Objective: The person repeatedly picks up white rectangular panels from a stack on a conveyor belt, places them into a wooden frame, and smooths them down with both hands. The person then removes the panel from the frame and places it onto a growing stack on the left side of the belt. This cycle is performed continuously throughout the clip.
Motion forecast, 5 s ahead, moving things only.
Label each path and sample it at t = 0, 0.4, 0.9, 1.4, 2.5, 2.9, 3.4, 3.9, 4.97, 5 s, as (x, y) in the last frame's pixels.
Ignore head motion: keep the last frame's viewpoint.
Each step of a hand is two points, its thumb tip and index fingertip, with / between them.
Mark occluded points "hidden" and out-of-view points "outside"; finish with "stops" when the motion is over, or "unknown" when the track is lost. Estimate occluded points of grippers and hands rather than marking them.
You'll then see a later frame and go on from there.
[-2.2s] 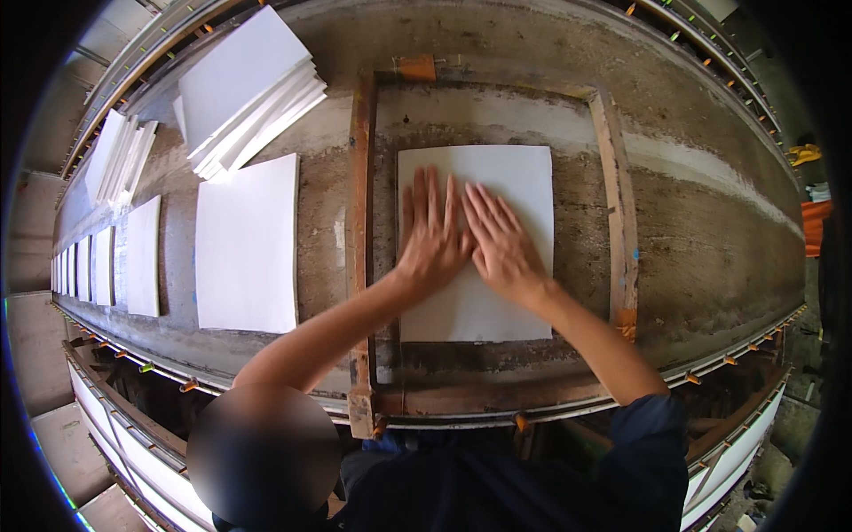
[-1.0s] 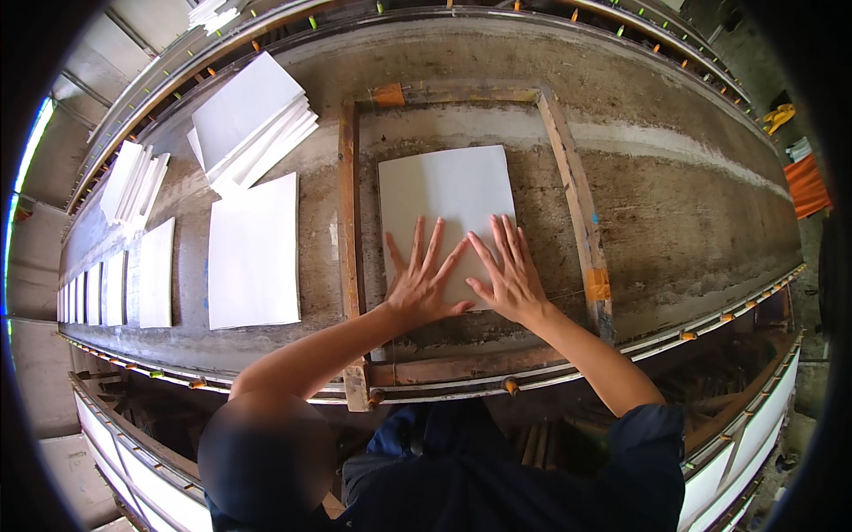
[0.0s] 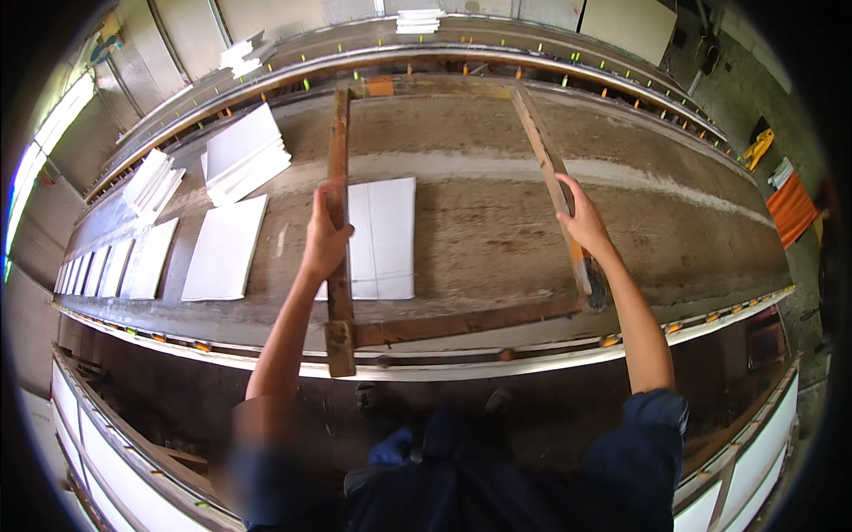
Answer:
wooden frame: (453, 213) (525, 216) (540, 235) (558, 236) stops
white rectangular panel: (242, 142) (242, 142) (242, 142) (242, 142) (242, 142) (239, 144) (234, 126) (301, 127) (660, 157) (665, 154)
left hand: (348, 228)/(342, 181) (435, 235)/(433, 197) (454, 251)/(462, 217) (476, 252)/(477, 227) (209, 223)/(212, 214) (235, 180)/(223, 182) (225, 174)/(219, 178) (236, 135)/(256, 134) (556, 166)/(548, 164) (565, 170)/(554, 167)
right hand: (560, 212)/(558, 175) (602, 231)/(601, 203) (611, 250)/(606, 245) (624, 253)/(622, 251) (296, 175)/(292, 172) (288, 145)/(298, 132) (276, 117)/(292, 98) (422, 112)/(435, 104) (669, 236)/(669, 219) (664, 227)/(669, 213)

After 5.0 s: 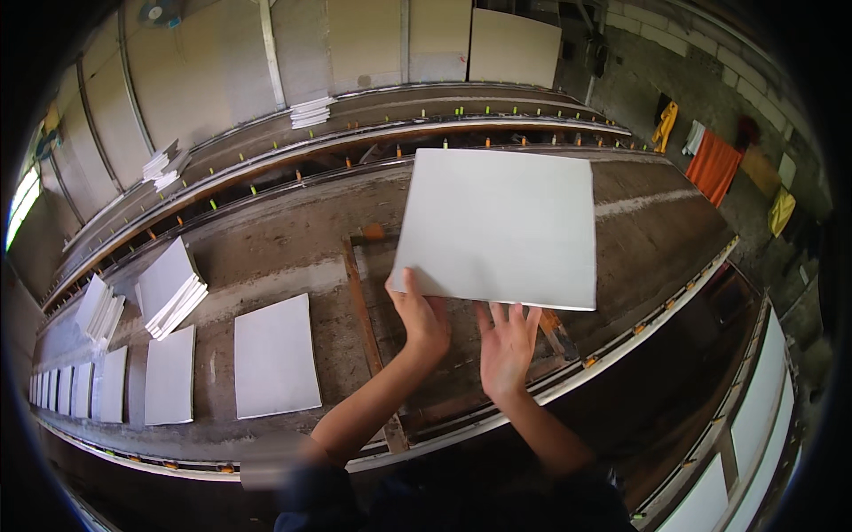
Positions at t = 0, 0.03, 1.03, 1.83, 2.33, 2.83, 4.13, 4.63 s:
white rectangular panel: (501, 229) (507, 223) (450, 300) (443, 314) stops
left hand: (406, 268)/(405, 263) (415, 269)/(411, 264) (386, 322)/(379, 306) (396, 326)/(383, 308) (399, 329)/(386, 309) (402, 333)/(385, 310) (433, 340)/(405, 313) (412, 280)/(390, 260)
right hand: (526, 306)/(537, 278) (522, 297)/(536, 272) (493, 275)/(493, 270) (488, 291)/(492, 283) (484, 289)/(488, 281) (479, 287)/(485, 279) (451, 324)/(450, 299) (417, 275)/(410, 254)

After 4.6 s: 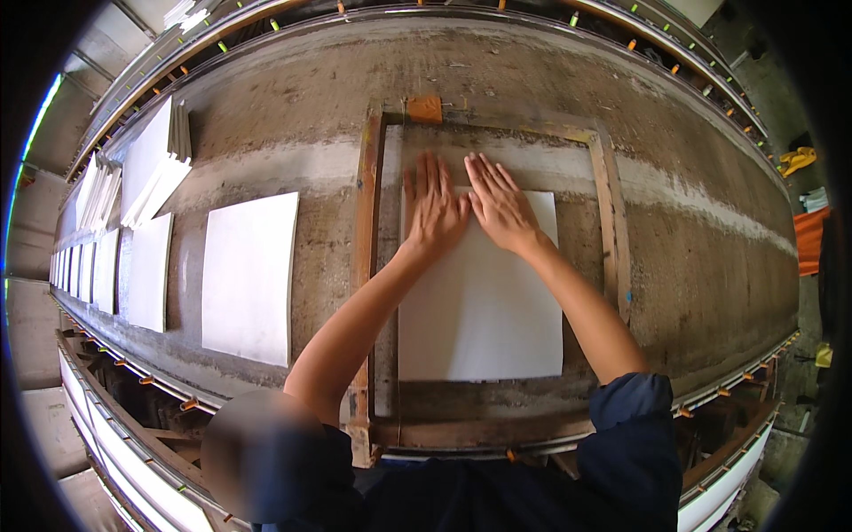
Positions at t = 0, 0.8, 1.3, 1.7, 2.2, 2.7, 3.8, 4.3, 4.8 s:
wooden frame: (489, 277) (489, 277) (489, 277) (489, 277) (489, 277) (496, 283) (661, 292) (687, 300) (689, 312)
left hand: (464, 198)/(439, 157) (461, 277)/(424, 224) (488, 370)/(460, 306) (475, 266)/(429, 208) (476, 281)/(453, 224) (377, 300)/(368, 252) (563, 301)/(583, 264) (593, 304)/(613, 282) (606, 323)/(613, 299)
right hand: (473, 195)/(473, 159) (525, 259)/(549, 224) (500, 374)/(532, 317) (516, 248)/(537, 208) (520, 253)/(546, 218) (602, 301)/(634, 277) (690, 286)/(704, 269) (705, 295)/(717, 282) (707, 295)/(718, 283)

